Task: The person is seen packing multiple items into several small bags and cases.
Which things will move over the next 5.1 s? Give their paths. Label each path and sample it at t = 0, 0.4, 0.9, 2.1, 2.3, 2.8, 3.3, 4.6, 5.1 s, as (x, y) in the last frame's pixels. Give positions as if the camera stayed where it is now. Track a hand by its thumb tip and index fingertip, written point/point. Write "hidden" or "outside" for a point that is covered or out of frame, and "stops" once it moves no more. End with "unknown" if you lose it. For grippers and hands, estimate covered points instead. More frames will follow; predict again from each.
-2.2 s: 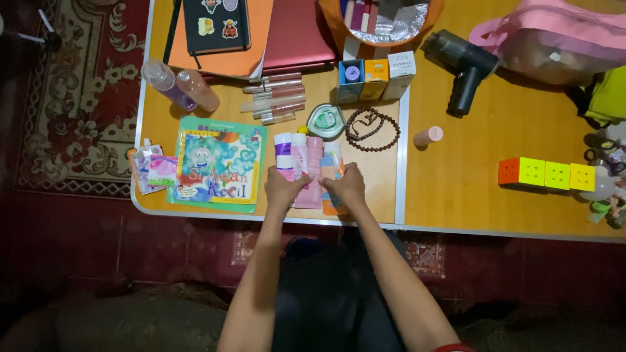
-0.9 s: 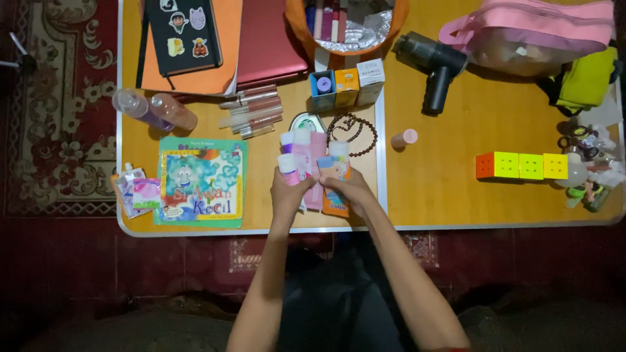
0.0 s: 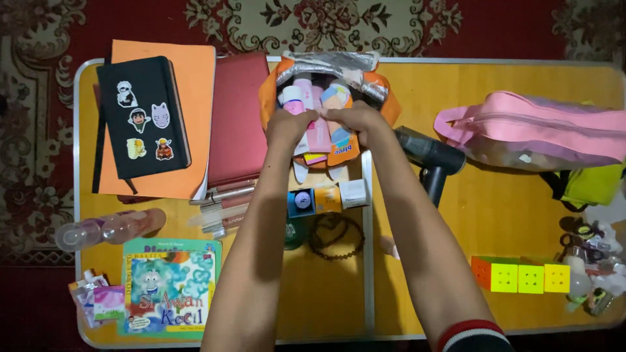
bunch of pink, white and orange cosmetic tubes: (316, 122) (315, 114) (315, 118) (324, 104) stops
small pale pink bottle: (389, 247) (389, 247) (389, 247) hidden hidden (391, 209) (382, 187) (308, 118) (316, 107)
left hand: (318, 116)/(289, 119) (305, 101)/(267, 87) (307, 122)/(283, 112) (317, 197)/(311, 180) (329, 224)/(322, 205) (351, 242)/(346, 223) (367, 213)/(364, 188) (294, 188)/(285, 160) (254, 243)/(242, 225)
right hand: (323, 114)/(328, 116) (328, 103)/(342, 106) (333, 102)/(369, 105) (356, 181)/(370, 162) (369, 210)/(387, 192) (375, 216)/(413, 200) (372, 191)/(383, 181) (307, 153)/(318, 127) (285, 232)/(291, 209)

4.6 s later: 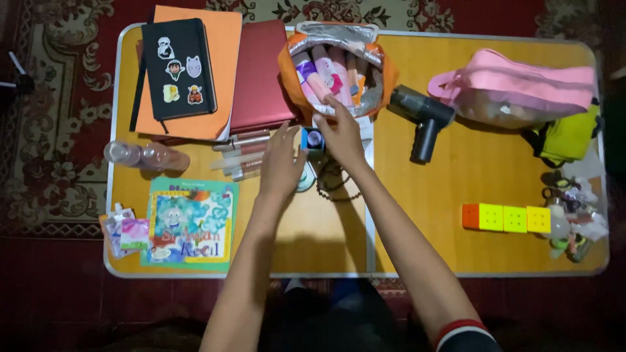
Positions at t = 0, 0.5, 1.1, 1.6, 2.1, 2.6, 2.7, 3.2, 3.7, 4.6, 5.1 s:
bunch of lip gloss tubes: (243, 154) (243, 154) (246, 153) (246, 149) (242, 151) (239, 158) (239, 156) (242, 151) (271, 156) (334, 78) (328, 74)
left hand: (304, 153)/(297, 127) (262, 211)/(252, 193) (256, 174)/(229, 145) (259, 175)/(240, 148) (258, 174)/(228, 142) (256, 182)/(242, 148) (253, 181)/(241, 148) (244, 163)/(216, 150) (268, 155)/(265, 148) (326, 107)/(318, 106) (327, 120)/(326, 113)
right hand: (317, 121)/(327, 100) (292, 201)/(299, 180) (266, 177)/(259, 131) (265, 177)/(258, 121) (263, 180)/(260, 121) (262, 182)/(252, 136) (258, 181)/(256, 145) (251, 166)/(266, 150) (271, 181)/(274, 167) (333, 109)/(341, 110) (314, 97)/(335, 88)

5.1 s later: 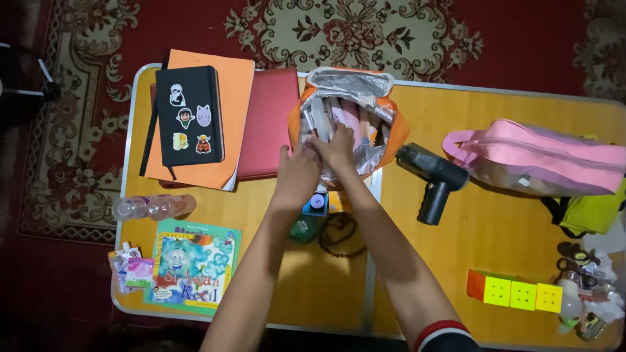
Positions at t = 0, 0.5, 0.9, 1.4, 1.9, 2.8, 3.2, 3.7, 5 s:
bunch of colorful sachets: (132, 269) (132, 269) (132, 269) (132, 269) (109, 246) (125, 235) (217, 245) (339, 191) (319, 132)
left hand: (314, 172)/(315, 163) (316, 171)/(315, 153) (288, 184)/(282, 165) (245, 224)/(237, 207) (141, 242)/(107, 233) (134, 237)/(112, 227) (214, 239)/(216, 229) (323, 185)/(323, 170) (314, 169)/(313, 157)
right hand: (307, 139)/(329, 128) (319, 144)/(328, 118) (304, 159)/(318, 133) (252, 221)/(265, 198) (165, 254)/(165, 233) (147, 240)/(148, 214) (228, 245)/(230, 232) (343, 197)/(345, 184) (331, 150)/(350, 127)

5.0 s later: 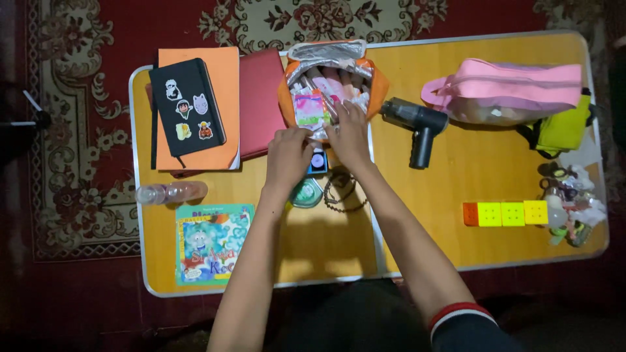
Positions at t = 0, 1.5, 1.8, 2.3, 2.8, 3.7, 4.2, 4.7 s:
green bottle with yellow cap: (306, 193) (307, 205) (309, 211) (321, 166) (327, 100) (348, 102) stops
left hand: (313, 145)/(310, 134) (299, 211)/(290, 205) (305, 210)/(295, 197) (316, 176)/(305, 144) (323, 110)/(307, 93) (326, 115)/(321, 105) (291, 135)/(288, 131) (300, 191)/(290, 173)
right hand: (325, 126)/(338, 101) (314, 223)/(317, 196) (315, 222)/(316, 204) (330, 171)/(338, 155) (340, 115)/(345, 97) (353, 116)/(355, 101) (375, 123)/(368, 116) (331, 188)/(338, 168)

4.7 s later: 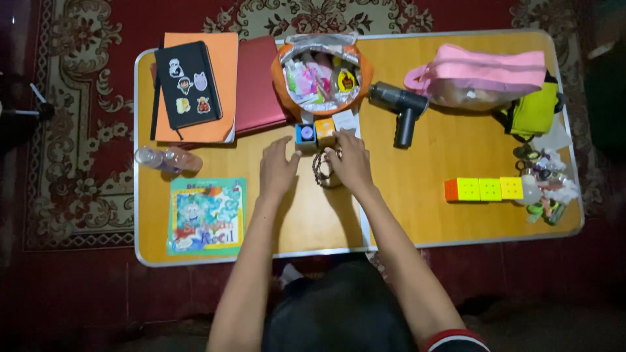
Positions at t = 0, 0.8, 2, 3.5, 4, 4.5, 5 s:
brown bead bracelets: (325, 168) (333, 169) (330, 189) (326, 73) (325, 75) (324, 85) (324, 85)
left hand: (298, 153)/(289, 137) (324, 194)/(325, 175) (323, 187)/(324, 168) (317, 76)/(314, 75) (319, 76)/(305, 68) (316, 117)/(311, 110) (303, 185)/(301, 174)
right hand: (328, 152)/(335, 134) (337, 186)/(336, 171) (341, 189)/(340, 181) (335, 74)/(339, 70) (333, 76)/(340, 66) (338, 111)/(345, 97) (333, 187)/(343, 171)

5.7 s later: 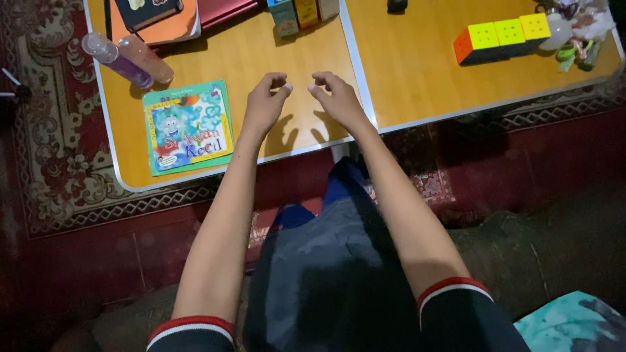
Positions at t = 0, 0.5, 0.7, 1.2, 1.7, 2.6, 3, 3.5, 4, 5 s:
left hand: (289, 85)/(283, 76) (283, 89)/(277, 80) (290, 97)/(282, 87) (300, 85)/(289, 74) (296, 45)/(287, 33) (290, 43)/(269, 16) (294, 35)/outside outside outside outside
right hand: (310, 85)/(315, 73) (309, 90)/(313, 79) (303, 95)/(307, 84) (311, 74)/(317, 62) (320, 44)/(326, 31) (313, 17)/(327, 2) (318, 12)/(332, 1) outside outside outside

